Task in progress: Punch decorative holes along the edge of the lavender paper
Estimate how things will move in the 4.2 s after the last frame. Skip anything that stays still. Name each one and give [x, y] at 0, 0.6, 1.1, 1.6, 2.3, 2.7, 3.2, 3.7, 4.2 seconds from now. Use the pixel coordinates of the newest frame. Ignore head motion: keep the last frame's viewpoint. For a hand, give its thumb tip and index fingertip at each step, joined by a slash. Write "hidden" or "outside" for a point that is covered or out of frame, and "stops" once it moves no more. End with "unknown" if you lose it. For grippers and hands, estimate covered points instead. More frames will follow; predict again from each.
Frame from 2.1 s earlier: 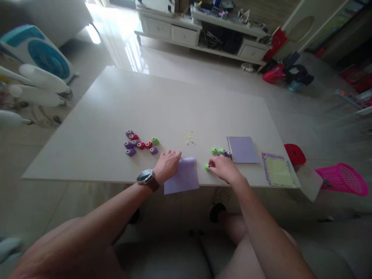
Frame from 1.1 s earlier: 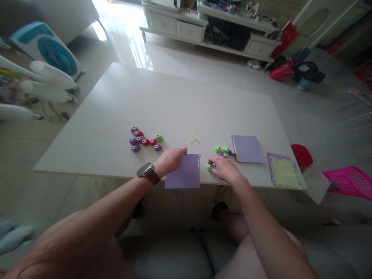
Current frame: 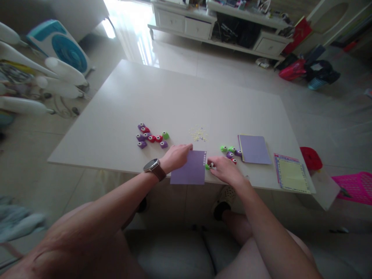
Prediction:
left hand: [184, 154]/[191, 152] [184, 154]/[191, 152] [184, 154]/[191, 151] [184, 154]/[190, 151] [186, 154]/[192, 152] [188, 156]/[192, 153] [188, 157]/[193, 159] [204, 161]/[194, 157] [209, 166]/[194, 157]
right hand: [213, 168]/[210, 168] [213, 167]/[210, 168] [212, 167]/[210, 168] [213, 167]/[209, 168] [209, 168]/[207, 169] [209, 168]/[207, 168] [208, 168]/[206, 168] [204, 167]/[209, 168] [204, 169]/[211, 165]

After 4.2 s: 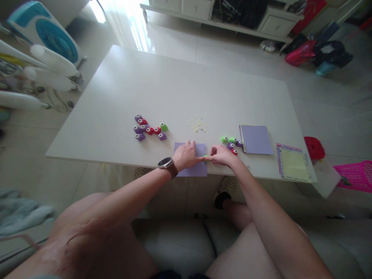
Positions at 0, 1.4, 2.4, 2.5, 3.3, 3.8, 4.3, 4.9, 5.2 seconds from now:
green craft punch: [205, 159] [208, 157] [217, 156] [216, 158] [213, 150] [212, 151] hidden hidden hidden
left hand: [209, 157]/[194, 148] [194, 168]/[193, 149] [188, 164]/[190, 148] [188, 163]/[191, 149] [186, 161]/[192, 152] [186, 159]/[192, 152] [187, 161]/[193, 153] [188, 165]/[195, 156] [188, 164]/[195, 155]
right hand: [204, 160]/[211, 157] [212, 159]/[210, 157] [218, 159]/[211, 158] [218, 162]/[210, 161] [214, 154]/[207, 150] [213, 152]/[204, 145] [211, 153]/[202, 141] [208, 151]/[202, 141] [205, 147]/[202, 134]

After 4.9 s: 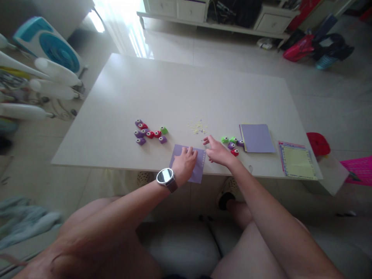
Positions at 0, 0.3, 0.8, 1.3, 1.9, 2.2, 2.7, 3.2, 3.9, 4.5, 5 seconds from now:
lavender paper sheet: [188, 164] [188, 164] [189, 162] [194, 155] stops
green craft punch: hidden hidden [215, 153] [216, 151] [213, 138] [208, 136] [209, 133] [207, 134] stops
left hand: [189, 167]/[196, 158] [189, 166]/[195, 157] [190, 165]/[195, 156] [196, 165]/[197, 149] [214, 146]/[212, 132] [213, 138]/[210, 133] [209, 131]/[212, 130] [210, 134]/[209, 133] [209, 136]/[206, 134] stops
right hand: [208, 152]/[202, 143] [206, 148]/[202, 136] [219, 149]/[214, 145] [219, 152]/[218, 151] [217, 136]/[217, 134] [211, 135]/[211, 132] [215, 129]/[210, 131] [211, 131]/[207, 132] [210, 132]/[207, 133] stops

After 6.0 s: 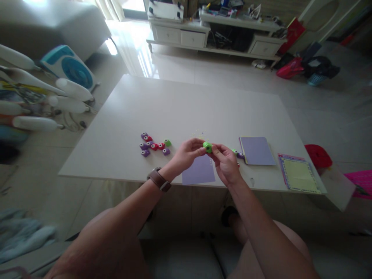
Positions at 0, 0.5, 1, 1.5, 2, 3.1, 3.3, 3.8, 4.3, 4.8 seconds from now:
green craft punch: [208, 146] [207, 149] [208, 147] [193, 150] [165, 161] [158, 157] stops
purple craft punch: hidden hidden hidden hidden hidden [231, 168] [231, 168] [231, 167] [220, 170] [218, 170]
left hand: [210, 149]/[206, 144] [210, 150]/[206, 148] [211, 150]/[207, 147] [198, 152]/[197, 147] [162, 161]/[164, 163] [188, 169]/[197, 164] [188, 167]/[192, 167] [188, 164]/[191, 154] [188, 165]/[192, 157] [189, 158]/[195, 157]
right hand: [212, 146]/[211, 146] [210, 147]/[212, 144] [211, 146]/[214, 144] [209, 150]/[214, 146] [210, 151]/[211, 152] [203, 183]/[202, 185] [206, 183]/[205, 185] [231, 167]/[226, 166] [222, 169]/[219, 170] [220, 169]/[219, 171]

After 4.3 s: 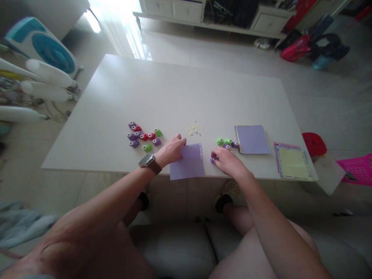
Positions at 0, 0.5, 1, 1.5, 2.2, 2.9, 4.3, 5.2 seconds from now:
purple craft punch: [213, 160] [211, 160] [206, 160] stops
left hand: [180, 156]/[184, 147] [181, 148]/[188, 147] [181, 148]/[188, 145] [181, 147]/[189, 144] [179, 147]/[188, 145] [179, 147]/[189, 144] [179, 147]/[188, 143] [183, 148]/[191, 146]
right hand: [215, 159]/[213, 160] [213, 159]/[212, 161] [210, 158]/[209, 160] [211, 159]/[209, 161] [211, 159]/[208, 162] [210, 159]/[209, 161] [211, 159]/[209, 161] [206, 161]/[205, 163]

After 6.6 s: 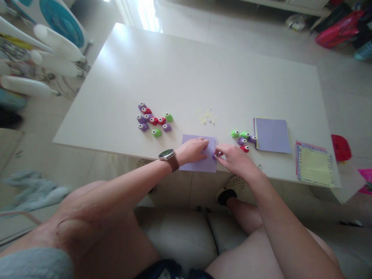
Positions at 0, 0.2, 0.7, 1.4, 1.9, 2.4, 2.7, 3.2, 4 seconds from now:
purple craft punch: [215, 157] [215, 156] [214, 155] [214, 155] [215, 156] [217, 156] [221, 156] [226, 150] [225, 155]
left hand: [205, 155]/[205, 151] [205, 155]/[205, 151] [211, 150]/[205, 150] [216, 153]/[206, 148] [216, 153]/[204, 147] [216, 148]/[205, 148] [209, 149]/[204, 148] [204, 152]/[200, 148] [201, 157]/[199, 147]
right hand: [218, 157]/[216, 158] [217, 157]/[215, 156] [214, 155]/[219, 155] [213, 155]/[220, 155] [213, 156]/[220, 153] [217, 156]/[222, 155] [221, 158]/[225, 153] [227, 152]/[225, 151] [228, 160]/[221, 158]

